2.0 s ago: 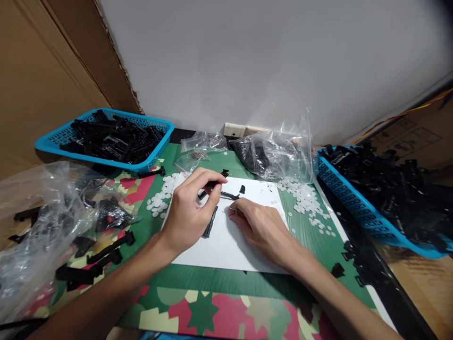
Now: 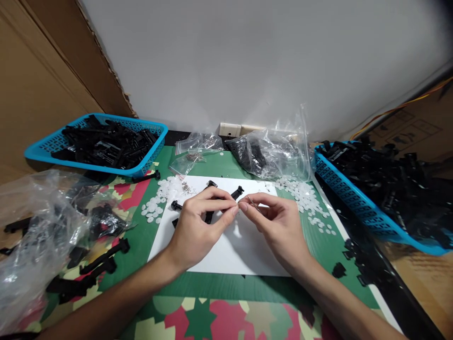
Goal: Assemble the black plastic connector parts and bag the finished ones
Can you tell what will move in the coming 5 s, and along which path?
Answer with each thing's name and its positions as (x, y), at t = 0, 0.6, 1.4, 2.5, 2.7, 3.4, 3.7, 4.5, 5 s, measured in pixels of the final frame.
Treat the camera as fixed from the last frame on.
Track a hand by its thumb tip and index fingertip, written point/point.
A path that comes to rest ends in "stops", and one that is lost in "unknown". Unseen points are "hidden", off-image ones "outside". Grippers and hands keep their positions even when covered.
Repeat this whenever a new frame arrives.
black plastic connector: (236, 195) (240, 191) (244, 204) (247, 209) (246, 205) (247, 210) (247, 213) (239, 196) (235, 188)
left hand: (236, 209)/(244, 209) (242, 215)/(243, 204) (243, 225)/(240, 202) (254, 235)/(244, 211) (250, 229)/(242, 206) (239, 212)/(248, 214) (236, 216)/(247, 211) (230, 201)/(234, 204) (231, 201)/(234, 193)
right hand: (241, 203)/(240, 206) (257, 206)/(255, 207) (261, 223)/(251, 226) (259, 229)/(249, 231) (257, 227)/(246, 225) (265, 212)/(258, 209) (264, 208)/(259, 209) (261, 235)/(262, 243) (257, 224)/(261, 231)

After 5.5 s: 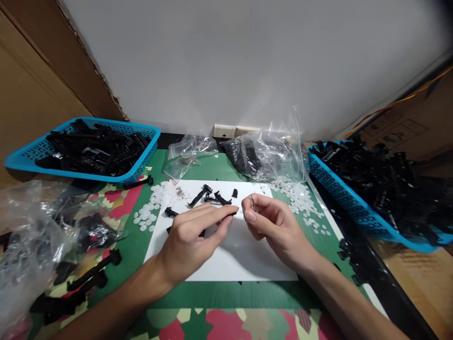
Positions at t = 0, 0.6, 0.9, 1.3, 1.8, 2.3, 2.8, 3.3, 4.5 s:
black plastic connector: (230, 212) (238, 220) (224, 201) (224, 199) (241, 206) (238, 205) (237, 202) (238, 202) (239, 212)
thin metal rod tool: hidden hidden (255, 230) (255, 228) (256, 225) (257, 221) (252, 237) (263, 231) (260, 258)
left hand: (227, 221)/(241, 209) (234, 227)/(242, 214) (223, 206)/(228, 196) (222, 200)/(227, 192) (237, 218)/(236, 227) (236, 222)/(242, 221) (231, 221)/(245, 214) (229, 221)/(238, 219) (222, 224)/(234, 205)
right hand: (245, 212)/(247, 220) (247, 209)/(244, 213) (248, 240)/(249, 241) (247, 249)/(245, 255) (247, 212)/(246, 216) (248, 212)/(242, 216) (249, 217)/(238, 215) (247, 215)/(241, 216) (260, 228)/(245, 228)

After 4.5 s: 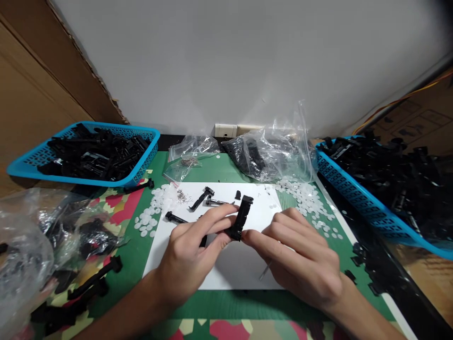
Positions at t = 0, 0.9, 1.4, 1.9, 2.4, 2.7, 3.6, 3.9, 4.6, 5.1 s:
black plastic connector: (241, 217) (244, 220) (243, 219) (242, 219) (245, 223) (244, 223) (245, 239) (247, 238) (242, 240) (240, 241)
thin metal rod tool: (265, 270) (266, 270) (269, 271) (267, 265) (271, 232) (262, 232) (254, 215) (258, 213) (256, 220) (257, 226)
left hand: (224, 230)/(236, 210) (222, 231)/(237, 213) (225, 233)/(238, 213) (227, 232)/(238, 210) (231, 233)/(246, 216) (236, 234)/(243, 224) (237, 241)/(235, 246) (236, 240)/(233, 247) (231, 240)/(235, 246) (229, 239)/(230, 251)
right hand: (265, 235)/(248, 236) (264, 238)/(250, 241) (263, 239)/(245, 238) (265, 239)/(245, 233) (267, 219)/(252, 215) (263, 222)/(252, 225) (244, 218)/(247, 238) (249, 217)/(250, 236) (246, 224)/(246, 241) (248, 231)/(245, 246)

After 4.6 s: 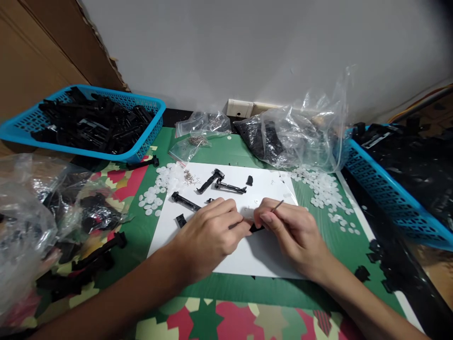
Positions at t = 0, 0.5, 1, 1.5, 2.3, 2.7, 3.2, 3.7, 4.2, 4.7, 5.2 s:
black plastic connector: (256, 228) (253, 228) (267, 220) (353, 158) outside hidden hidden hidden hidden hidden hidden
black plastic connector: (231, 188) (231, 188) (231, 188) (231, 188) (231, 188) (231, 188) (227, 183) (228, 191) (239, 188) (244, 197) (261, 209)
thin metal rod tool: (275, 208) (276, 215) (312, 193) hidden hidden hidden hidden hidden hidden (292, 180) (288, 194)
left hand: (242, 226)/(246, 232) (240, 226)/(240, 237) (251, 228)/(254, 225) (247, 206)/(253, 197) (204, 176)/(211, 171) (219, 185)/(230, 179) (217, 188)/(226, 179) (220, 189)/(225, 188) (231, 193)/(234, 189) (238, 201)/(246, 187) (242, 208)/(259, 199)
right hand: (263, 212)/(262, 230) (264, 219)/(260, 234) (300, 197)/(289, 216) (391, 167)/(379, 161) outside (374, 131)/(352, 144) (271, 187)/(265, 186) (297, 170)/(288, 174) (284, 180)/(277, 181) (281, 183)/(280, 190) (274, 196)/(272, 206)

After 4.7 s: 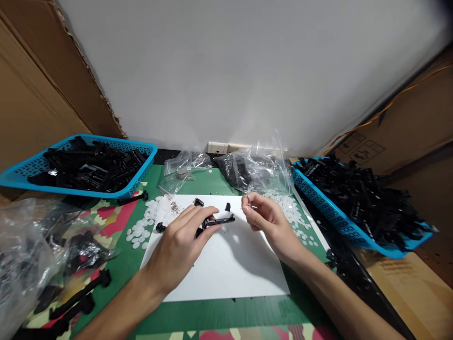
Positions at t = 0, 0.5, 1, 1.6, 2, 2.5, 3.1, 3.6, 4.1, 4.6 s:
black plastic connector: (219, 221) (230, 229) (229, 236) (225, 217) (224, 209) (224, 215) (231, 221) stops
thin metal rod tool: (251, 205) (247, 215) (244, 220) (257, 219) (269, 205) (263, 238) (250, 264) (249, 269) (252, 273) (268, 210)
left hand: (215, 225)/(220, 212) (217, 230)/(228, 222) (219, 232)/(229, 233) (214, 228)/(231, 223) (209, 225)/(225, 220) (208, 229)/(216, 221) (213, 235)/(227, 219) (213, 239)/(229, 223) (214, 239)/(227, 232) (221, 233)/(225, 221)
right hand: (243, 207)/(245, 213) (236, 217)/(238, 226) (233, 221)/(233, 230) (238, 221)/(238, 227) (249, 207)/(250, 214) (244, 232)/(240, 234) (241, 238)/(232, 244) (239, 241)/(229, 245) (240, 244)/(226, 243) (257, 208)/(240, 204)

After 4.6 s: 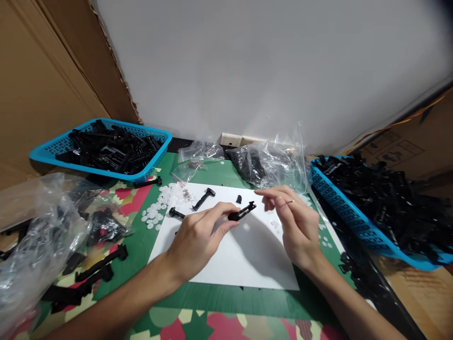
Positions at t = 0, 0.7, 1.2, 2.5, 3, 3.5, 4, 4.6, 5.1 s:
black plastic connector: (242, 212) (240, 229) (240, 232) (253, 264) (258, 246) (258, 266) (256, 265) (249, 228) (245, 227)
thin metal rod tool: (287, 203) (253, 211) (246, 213) (239, 216) (260, 210) (251, 205) (242, 212) (264, 205) (264, 210)
left hand: (234, 222)/(238, 211) (236, 232)/(239, 232) (234, 233)/(237, 234) (239, 261)/(243, 260) (240, 246)/(245, 235) (245, 266)/(250, 259) (244, 264)/(248, 259) (234, 232)/(244, 225) (236, 233)/(250, 226)
right hand: (275, 201)/(257, 195) (246, 212)/(246, 229) (237, 216)/(239, 231) (243, 221)/(240, 225) (251, 214)/(250, 210) (248, 208)/(246, 212) (243, 214)/(242, 217) (254, 204)/(256, 209) (249, 214)/(252, 203)

